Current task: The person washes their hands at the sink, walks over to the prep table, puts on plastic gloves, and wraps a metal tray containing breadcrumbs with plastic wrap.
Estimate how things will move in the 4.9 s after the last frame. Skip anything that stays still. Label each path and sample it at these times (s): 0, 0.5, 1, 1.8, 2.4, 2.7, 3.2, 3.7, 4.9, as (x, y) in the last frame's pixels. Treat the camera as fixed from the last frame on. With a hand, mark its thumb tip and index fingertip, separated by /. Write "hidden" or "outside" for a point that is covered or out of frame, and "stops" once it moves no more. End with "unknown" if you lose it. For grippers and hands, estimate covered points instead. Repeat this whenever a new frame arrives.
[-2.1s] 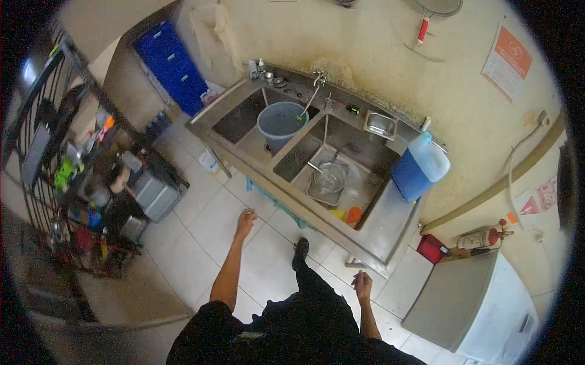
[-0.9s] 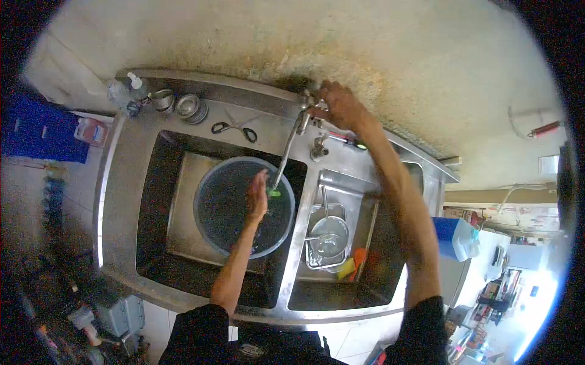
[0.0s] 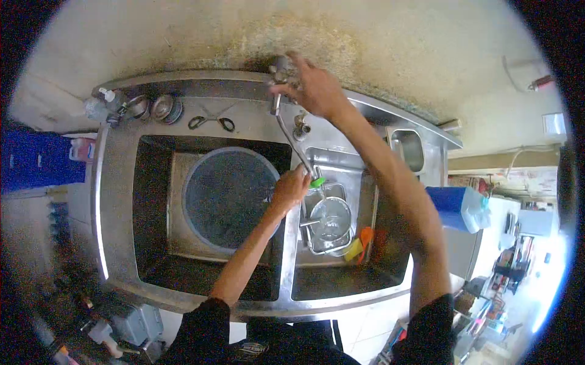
cross-shaped metal tap handle: (294, 84) (296, 94) stops
black and green screwdriver: (339, 116) (339, 116) (339, 116) (339, 116) (337, 121) (336, 123) (328, 117) (323, 112) (319, 106)
left hand: (310, 176)/(303, 170) (239, 202)/(235, 192) (255, 206)/(256, 204) (238, 197)/(233, 190) (231, 200)/(235, 203) (215, 161)/(208, 149) (294, 89)/(268, 67) (280, 89)/(269, 80) (289, 90)/(280, 88)
right hand: (276, 85)/(294, 54) (330, 145)/(335, 133) (293, 90)/(295, 98) (278, 83)/(279, 73) (337, 89)/(341, 94) (347, 130)/(348, 122) (347, 125)/(344, 116) (344, 121)/(342, 111) (338, 117)/(337, 110)

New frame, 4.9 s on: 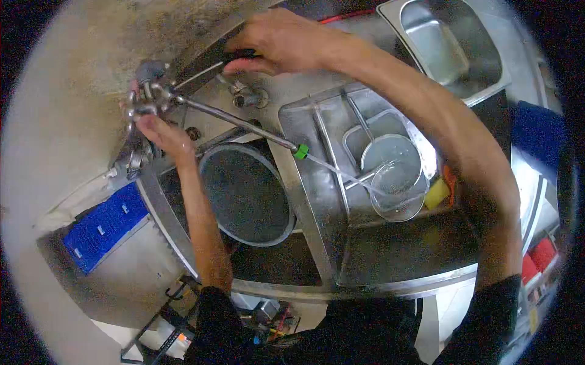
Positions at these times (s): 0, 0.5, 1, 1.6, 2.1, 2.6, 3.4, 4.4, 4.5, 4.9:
black and green screwdriver: (229, 60) (210, 57) (223, 43) (233, 61) (229, 64) (212, 61) (219, 56) (313, 55) (312, 56) (320, 50)
left hand: (148, 110)/(151, 107) (144, 115)/(148, 105) (146, 122)/(140, 104) (145, 105)/(127, 98) (143, 106)/(134, 91) (142, 109)/(138, 87) (145, 106)/(132, 90) (202, 211)/(195, 201) (215, 209)/(214, 200) (243, 191)/(254, 179)
right hand: (229, 75)/(235, 55) (222, 57)/(225, 47) (233, 57)/(240, 34) (236, 75)/(223, 59) (234, 73)/(217, 61) (241, 61)/(221, 53) (225, 69)/(208, 61) (323, 79)/(313, 61) (317, 86)/(311, 65) (241, 182)/(242, 182)

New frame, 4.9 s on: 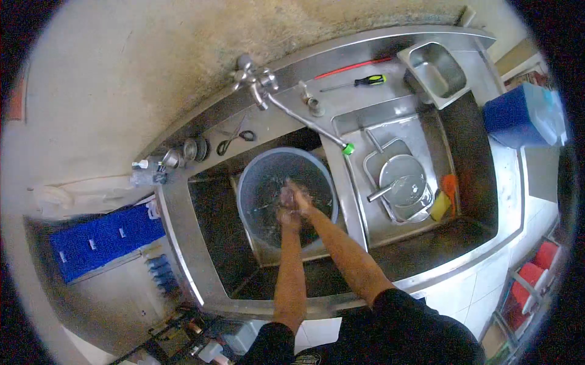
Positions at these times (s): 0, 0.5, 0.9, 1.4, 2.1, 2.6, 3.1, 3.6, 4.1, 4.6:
left hand: (284, 196)/(294, 187) (286, 172)/(298, 159) (456, 232)/(460, 177) (489, 322)/(474, 321) (503, 259)/(498, 256) unknown
right hand: (286, 183)/(284, 187) (327, 176)/(313, 162) (441, 255)/(466, 210) unknown

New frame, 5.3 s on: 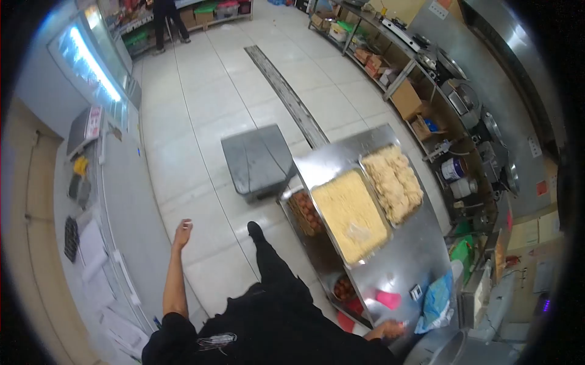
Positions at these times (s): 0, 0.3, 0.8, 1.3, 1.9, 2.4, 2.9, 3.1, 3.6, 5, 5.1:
instant noodle packet: (395, 330) (346, 264) (252, 138) (234, 59) (270, 18) (305, 8) (332, 1) (341, 0) (360, 6) (396, 29) (396, 30)
left hand: (192, 225)/(191, 221) (195, 209)/(199, 207) (156, 146)/(156, 153) (238, 36)/(241, 43) (271, 6)/(273, 6) outside outside outside outside (370, 13)/(368, 15) (362, 15)/(360, 17)
right hand: (398, 324)/(399, 328) (315, 280)/(321, 281) (245, 124)/(256, 118) (232, 39)/(240, 39) (275, 1)/(275, 3) outside outside outside outside (397, 21)/(397, 21) (397, 21)/(398, 22)

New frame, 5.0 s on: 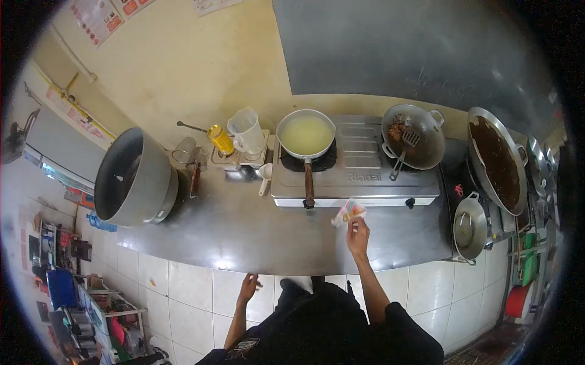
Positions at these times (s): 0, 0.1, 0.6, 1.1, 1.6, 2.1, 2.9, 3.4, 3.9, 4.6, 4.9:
left hand: (257, 275)/(258, 278) (256, 295)/(257, 299) (252, 307)/(253, 308) (267, 307)/(266, 308) outside outside outside outside unknown
right hand: (348, 222)/(352, 223) (349, 216)/(352, 217) (341, 273)/(345, 271) outside outside outside outside outside unknown

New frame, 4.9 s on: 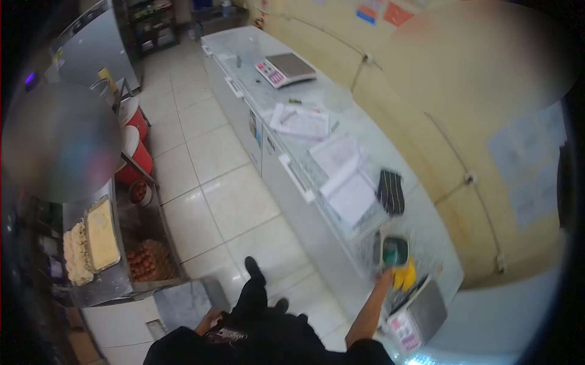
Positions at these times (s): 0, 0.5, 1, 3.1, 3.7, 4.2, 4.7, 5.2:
square steel container with green soap and scrubber: (393, 251) (378, 230) (246, 93) (170, 26) (208, 13) (212, 12) (212, 12) hidden
left hand: (223, 314)/(225, 312) (209, 207)/(209, 211) (216, 81)/(221, 86) (168, 26)/(168, 27) (204, 11)/(204, 13) (196, 15)/(193, 16) (190, 27)/(190, 29) (182, 37)/(183, 38)
right hand: (390, 267)/(387, 268) (366, 233)/(367, 237) (248, 89)/(250, 93) (200, 39)/(201, 40) (199, 26)/(200, 25) (171, 34)/(170, 35) (163, 37)/(163, 38) (162, 44)/(160, 46)

